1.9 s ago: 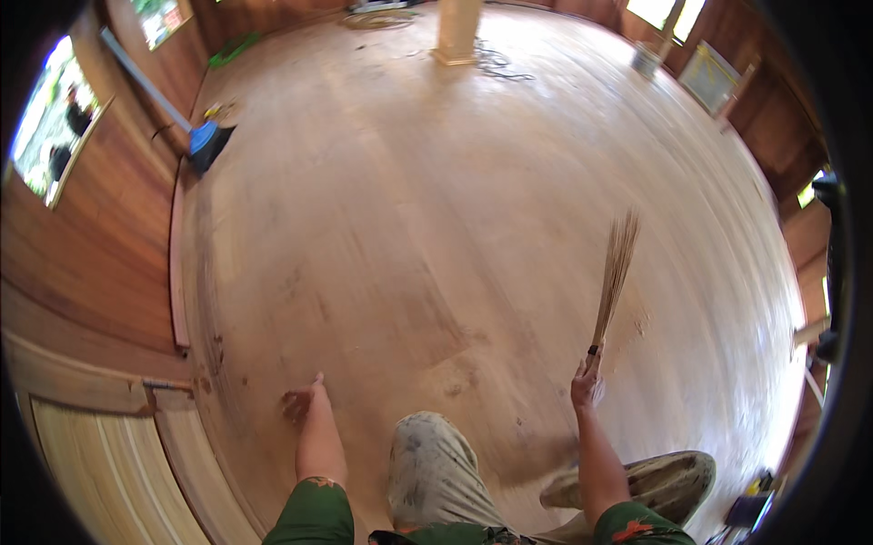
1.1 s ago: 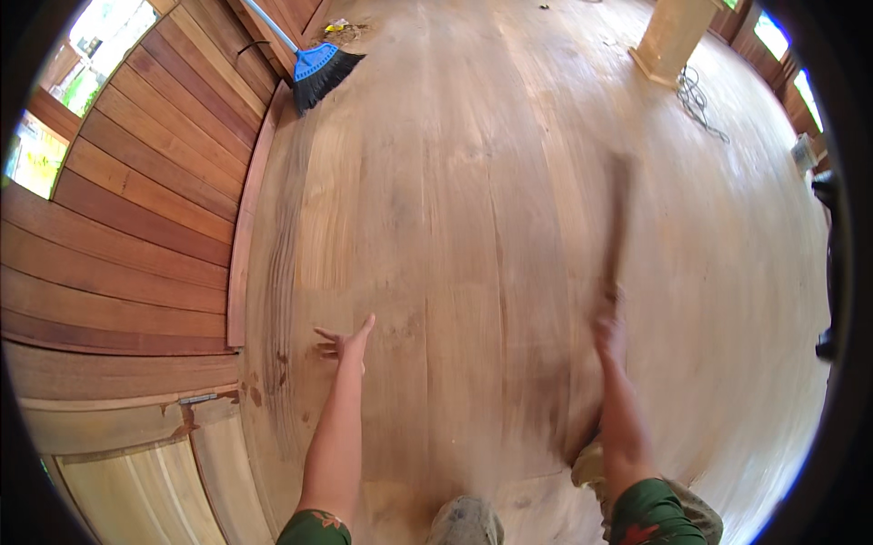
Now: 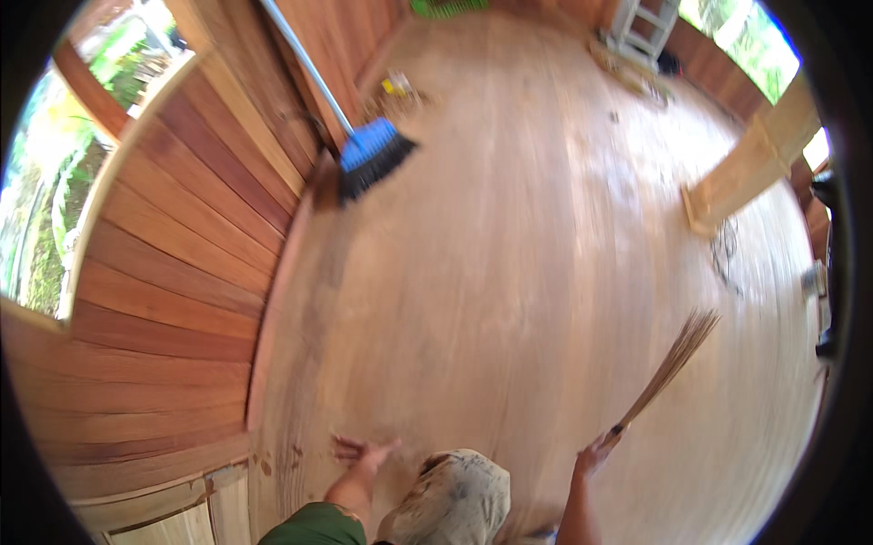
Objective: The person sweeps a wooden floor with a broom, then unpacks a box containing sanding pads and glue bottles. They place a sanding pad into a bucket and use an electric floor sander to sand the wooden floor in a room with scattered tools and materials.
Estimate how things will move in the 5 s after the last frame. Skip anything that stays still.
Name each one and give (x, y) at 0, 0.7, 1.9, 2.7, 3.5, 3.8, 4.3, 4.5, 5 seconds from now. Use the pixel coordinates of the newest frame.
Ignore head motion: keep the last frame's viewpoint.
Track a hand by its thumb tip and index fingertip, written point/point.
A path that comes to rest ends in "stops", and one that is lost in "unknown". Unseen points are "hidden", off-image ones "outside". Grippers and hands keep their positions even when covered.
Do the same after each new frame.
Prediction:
stick hand broom: (662, 377) (373, 308) (590, 178) (531, 112) (595, 153) (670, 253) (663, 308) (695, 308) (696, 294)
right hand: (602, 434)/(623, 428) (453, 337)/(434, 323) (563, 229)/(572, 225) (536, 155)/(537, 151) (595, 210)/(606, 196) (639, 289)/(655, 287) (623, 358)/(640, 349) (651, 334)/(670, 327) (679, 322)/(691, 317)

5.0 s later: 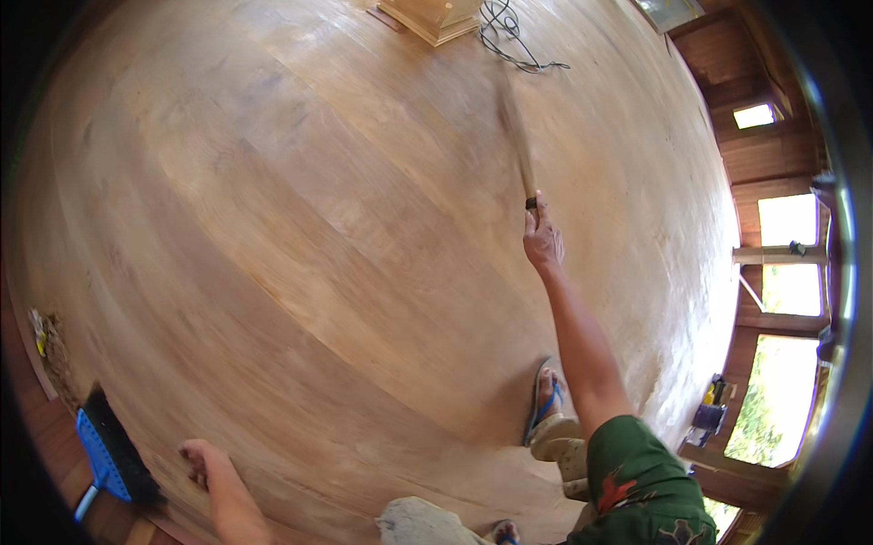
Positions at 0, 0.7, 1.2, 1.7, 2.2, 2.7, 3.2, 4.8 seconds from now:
stick hand broom: (518, 147) (489, 214) (590, 301) (579, 357) (559, 348) (578, 383) (592, 374) (644, 411)
left hand: (186, 447)/(190, 471) (173, 425)/(172, 453) (359, 488)/(300, 489) (345, 487)/(286, 483) (443, 424)/(398, 400) (468, 420)/(429, 397) (467, 421)/(424, 391) (460, 421)/(415, 390)
right hand: (521, 210)/(533, 185) (508, 316)/(519, 290) (536, 381)/(559, 364) (542, 414)/(561, 398) (542, 415)/(557, 395) (574, 441)/(581, 428) (570, 442)/(585, 427) (600, 454)/(615, 450)

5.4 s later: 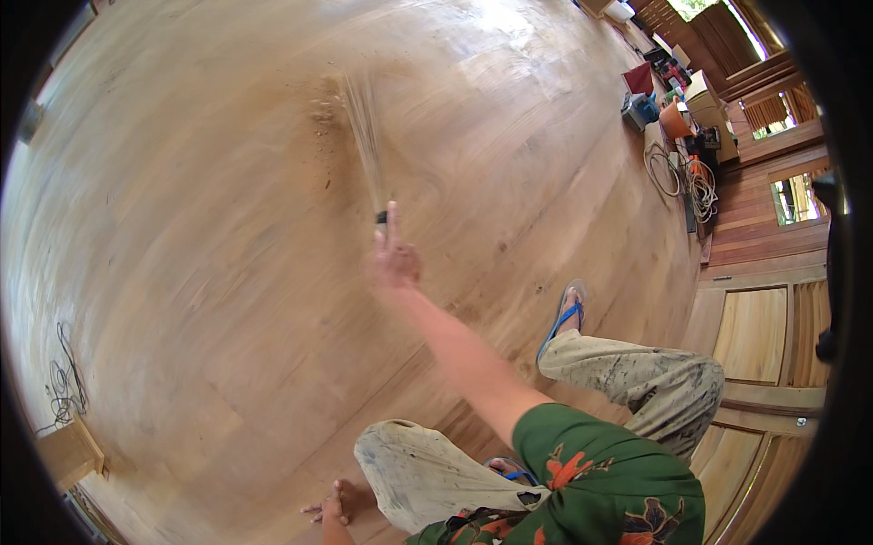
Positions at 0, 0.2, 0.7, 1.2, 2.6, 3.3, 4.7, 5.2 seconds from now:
stick hand broom: (367, 154) (544, 216) (421, 114) (493, 100) (593, 130) (489, 25) (352, 274) (287, 188)
left hand: (338, 482)/(330, 496) (339, 487)/(334, 499) (346, 335)/(296, 318) (395, 290)/(336, 259) (573, 124)/(528, 76) (589, 87)/(557, 80) (656, 139)/(627, 116) (645, 132)/(613, 111)
right hand: (384, 242)/(405, 214) (513, 258)/(536, 248) (447, 195)/(454, 185) (485, 148)/(495, 139) (607, 186)/(617, 171) (503, 66)/(510, 59) (429, 169)/(410, 174) (405, 132)/(381, 125)

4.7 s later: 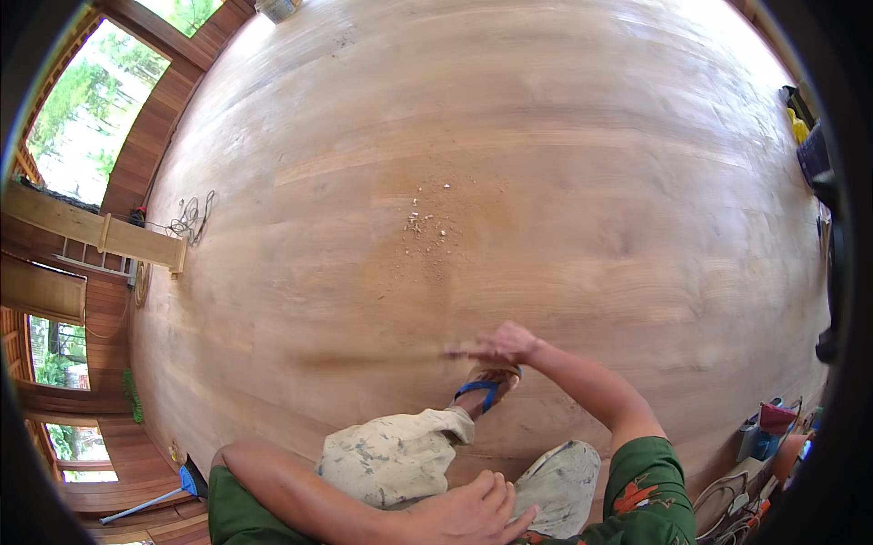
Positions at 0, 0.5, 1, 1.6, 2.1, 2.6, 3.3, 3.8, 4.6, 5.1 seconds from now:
stick hand broom: (382, 358) (411, 265) (439, 268) (506, 179) (506, 179) (506, 179) (506, 179) (506, 179) (506, 179) hidden
left hand: (489, 543)/(531, 508) (479, 531)/(518, 492) (476, 530)/(522, 505) (440, 496)/(446, 474) (382, 531)/(393, 514) (485, 455)/(484, 451) (753, 323)/(737, 336) (799, 222)/(788, 232) unknown
right hand: (478, 352)/(452, 347) (504, 304)/(485, 287) (533, 323)/(520, 299) (503, 310)/(534, 286) outside (607, 524)/(615, 504) (739, 392)/(727, 391) unknown

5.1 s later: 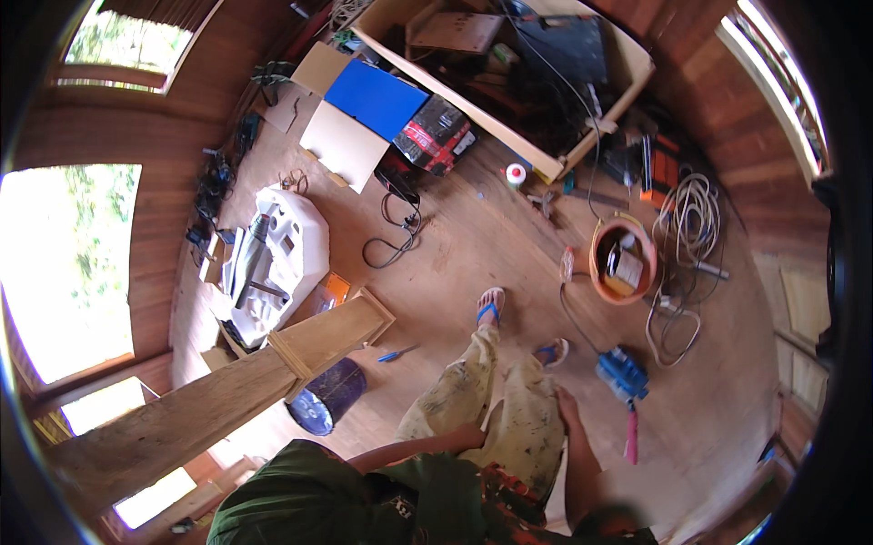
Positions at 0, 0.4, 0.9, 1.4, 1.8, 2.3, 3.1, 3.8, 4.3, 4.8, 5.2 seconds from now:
blue DongCheng cardboard box: (366, 109) (366, 109) (366, 109) (366, 109) (366, 109) (366, 109) (335, 89) (249, 47) (257, 40) stops
red portable welding machine with cord: (397, 178) (397, 178) (397, 178) (397, 178) (397, 178) (397, 178) (397, 178) (397, 178) (397, 178) (395, 191) (365, 144)
left hand: (478, 449)/(479, 445) (493, 412)/(487, 412) (364, 315)/(365, 315) (369, 391)/(383, 390) (303, 309)/(311, 307) (302, 170)/(306, 172) (300, 99)/(307, 105) (209, 69)/(213, 65) (252, 161)/(259, 161) (238, 169)/(243, 168) (246, 162)/(249, 163)
right hand: (556, 388)/(551, 389) (536, 379)/(538, 372) (580, 318)/(580, 316) (476, 183)/(473, 178) (447, 175)/(455, 177) (417, 180)/(428, 189) (338, 198)/(357, 207) (298, 182)/(311, 191) (320, 182)/(333, 190) (386, 193)/(387, 197) (337, 136)/(338, 134)

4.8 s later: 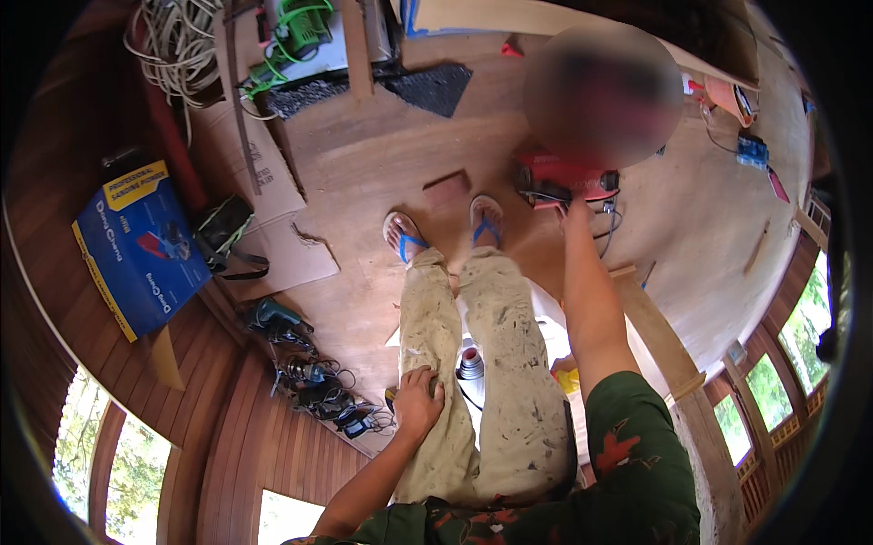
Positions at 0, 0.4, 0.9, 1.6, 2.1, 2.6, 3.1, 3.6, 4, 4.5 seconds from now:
red portable welding machine with cord: (567, 178) (574, 175) (437, 202) (265, 280) (273, 285) stops
black package with red fragile tape: (627, 97) (627, 97) (627, 97) (627, 97) (627, 97) (627, 97) (574, 133) (372, 176) (253, 205) (405, 163)
left hand: (439, 385)/(434, 374) (430, 367)/(427, 359) (482, 270)/(476, 235) (228, 365)/(231, 364) (250, 364)/(249, 364) (451, 322)/(435, 303) (417, 303)/(407, 294) (392, 349)/(383, 338) (370, 351)/(366, 341) (355, 280)/(355, 273)
right hand: (573, 191)/(570, 193) (542, 204)/(536, 199) (472, 274)/(456, 290) (510, 263)/(504, 241) (625, 189)/(659, 164) (609, 106)/(666, 98) (577, 162)/(626, 126) (387, 215)/(428, 115) (277, 233)/(261, 145) (445, 167)/(480, 120)

